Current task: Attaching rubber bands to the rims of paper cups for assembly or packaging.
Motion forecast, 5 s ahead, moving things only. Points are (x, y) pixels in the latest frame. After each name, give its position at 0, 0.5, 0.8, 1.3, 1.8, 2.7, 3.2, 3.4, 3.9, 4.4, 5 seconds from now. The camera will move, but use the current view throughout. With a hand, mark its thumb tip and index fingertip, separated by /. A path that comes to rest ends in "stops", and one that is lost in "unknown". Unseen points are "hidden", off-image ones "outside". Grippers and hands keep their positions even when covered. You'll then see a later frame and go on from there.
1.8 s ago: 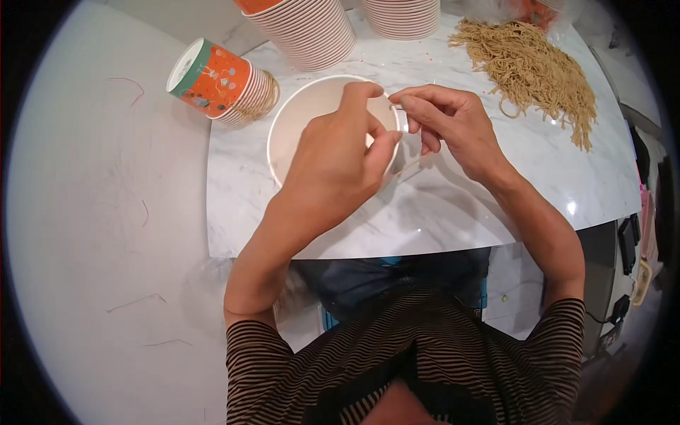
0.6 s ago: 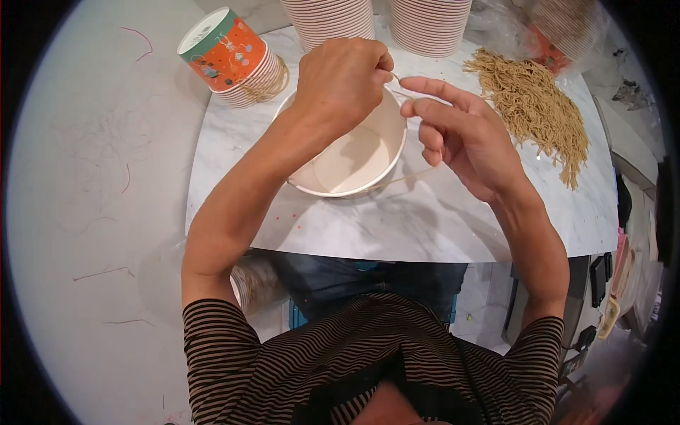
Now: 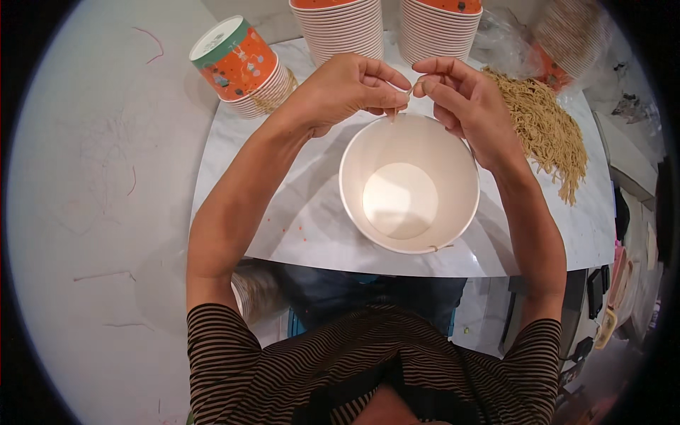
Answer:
orange printed paper cup: (408, 185) (412, 192) (412, 194) (415, 201) (414, 205) (403, 208) (400, 208) (397, 208) (397, 210) stops
tan string handle: (412, 91) (417, 101) (415, 105) (415, 110) (415, 115) (401, 127) (400, 124) (399, 128) (401, 124) (389, 129) (393, 127)
left hand: (403, 98)/(402, 89) (406, 112)/(407, 109) (404, 114)/(402, 116) (410, 123)/(406, 129) (408, 126)/(402, 133) (383, 141)/(390, 113) (393, 140)/(397, 97) (391, 135)/(398, 105) (392, 127)/(396, 120) (384, 124)/(389, 122) (387, 125)/(374, 111)
right hand: (428, 85)/(417, 71) (429, 99)/(420, 105) (440, 110)/(423, 114) (427, 126)/(422, 113) (423, 128)/(423, 116) (417, 131)/(423, 129) (412, 133)/(417, 131) (412, 132)/(415, 130) (416, 130)/(410, 130) (405, 133)/(399, 121) (406, 137)/(410, 134)

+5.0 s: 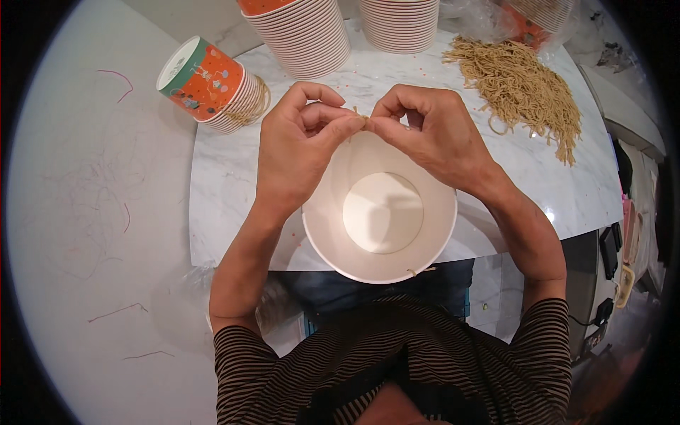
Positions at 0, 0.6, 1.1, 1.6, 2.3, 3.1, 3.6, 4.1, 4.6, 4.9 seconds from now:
tan string handle: (363, 118) (366, 121) (365, 124) (372, 132) (378, 128) (378, 127) (377, 131) (378, 126) stops
left hand: (356, 118)/(341, 105) (356, 125)/(351, 118) (348, 126)/(349, 118) (362, 133)/(363, 141) (367, 123)/(365, 127) (371, 129)/(368, 129) (364, 139)/(358, 124) (361, 135)/(356, 124) (355, 140)/(349, 128) (352, 140)/(346, 134)
right hand: (378, 126)/(383, 122) (383, 124)/(385, 120) (382, 128)/(380, 121) (394, 128)/(389, 125) (392, 129)/(389, 125) (393, 128)/(391, 129) (396, 128)/(393, 133) (396, 120)/(397, 129) (406, 122)/(405, 130) (405, 119)/(405, 128)

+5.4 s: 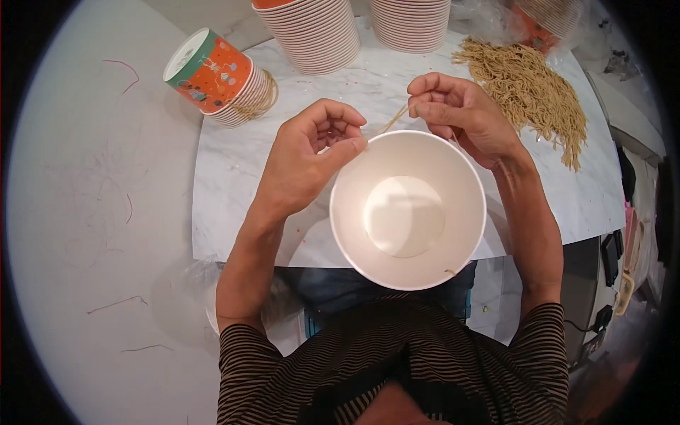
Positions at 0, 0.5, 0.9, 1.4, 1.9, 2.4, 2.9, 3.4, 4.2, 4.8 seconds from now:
orange printed paper cup: (407, 210) (414, 211) (426, 207) (418, 209) (413, 211) (368, 196) (367, 155) (356, 174) (370, 166) (355, 176)
tan string handle: (397, 117) (410, 107) (412, 104) (413, 103) (412, 104) (432, 132) (423, 209) (411, 211) (427, 166) (439, 166)
left hand: (361, 138)/(358, 124) (401, 124)/(399, 123) (390, 129)/(388, 128) (401, 118)/(398, 113) (393, 120)/(389, 122) (402, 125)/(390, 113) (337, 222)/(352, 209) (348, 172)/(346, 130) (396, 195)/(423, 150) (422, 158)/(422, 149)
right hand: (420, 107)/(409, 94) (421, 100)/(415, 88) (427, 96)/(428, 90) (424, 99)/(425, 94) (431, 98)/(432, 94) (450, 146)/(440, 135) (436, 166)/(431, 159) (425, 169)/(414, 171) (423, 169)/(411, 171) (438, 168)/(426, 165)

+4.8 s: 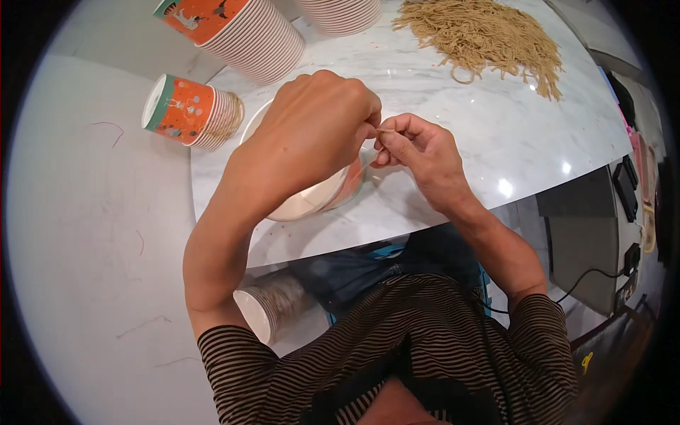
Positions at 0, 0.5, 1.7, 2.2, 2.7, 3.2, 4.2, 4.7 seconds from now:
orange printed paper cup: (303, 165) (294, 178) (365, 231) (330, 213) (322, 159) (327, 126) (299, 145) (288, 172)
tan string handle: (382, 132) (369, 141) (358, 140) (377, 122) (395, 158) (399, 133) (364, 124) (313, 132)
left hand: (358, 129)/(358, 121) (338, 125)/(332, 120) (313, 144)/(309, 129) (306, 147)/(310, 136) (287, 100)/(283, 96) (274, 96)/(268, 84) (288, 165)/(306, 118) (246, 148)/(251, 110)
right hand: (384, 135)/(374, 135) (381, 148)/(376, 151) (372, 130)/(373, 139) (394, 121)/(395, 119) (386, 122)/(382, 119) (386, 96)/(378, 97) (370, 131)/(365, 130) (362, 187)/(349, 150)

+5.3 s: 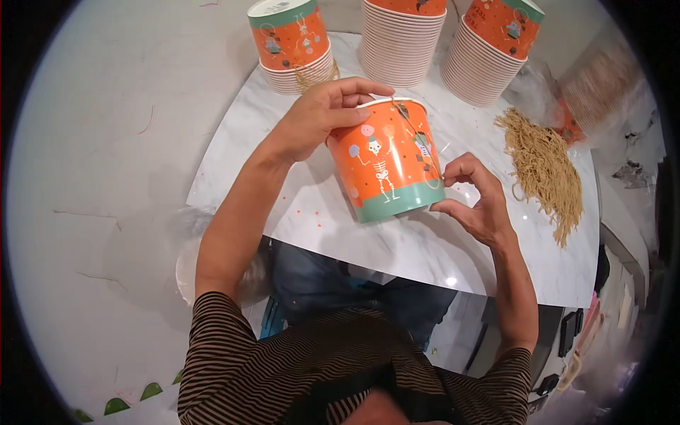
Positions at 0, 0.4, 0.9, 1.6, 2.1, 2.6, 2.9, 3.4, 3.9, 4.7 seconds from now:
orange printed paper cup: (388, 159) (381, 153) (375, 144) (354, 46) (277, 8) (284, 19) (288, 22) (292, 29) (292, 29) (287, 33)
tan string handle: (423, 146) (412, 139) (409, 124) (345, 52) (306, 18) (313, 29) (316, 34) (318, 45) (319, 46) hidden
left hand: (372, 115)/(388, 94) (359, 110)/(374, 90) (342, 97)/(358, 88) (255, 34)/(259, 11) (244, 30)/(238, 12) (261, 42)/(257, 36) (264, 51)/(261, 45) (273, 65)/(267, 60) (273, 67)/(268, 63) (408, 122)/(488, 190)
right hand: (431, 209)/(446, 179) (425, 200)/(438, 172) (434, 173)/(445, 160) (431, 25)/(435, 34) outside outside outside outside outside (262, 130)/(259, 121)

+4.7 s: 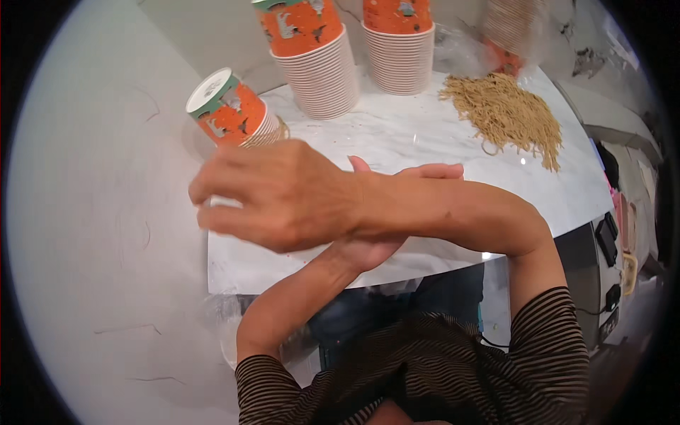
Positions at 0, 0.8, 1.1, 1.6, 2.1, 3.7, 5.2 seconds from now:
left hand: (343, 151)/(444, 167) (486, 246)/(510, 241) (405, 221)/(416, 212) (352, 256)/(341, 225) (291, 263)/(264, 245) (335, 262)/(324, 243) (418, 249)/(414, 243)
right hand: (231, 218)/(224, 213) (365, 389)/(350, 378) (415, 274)/(409, 261) (418, 230)/(412, 192) (505, 220)/(514, 192) (440, 277)/(429, 249) (453, 124)/(450, 109)

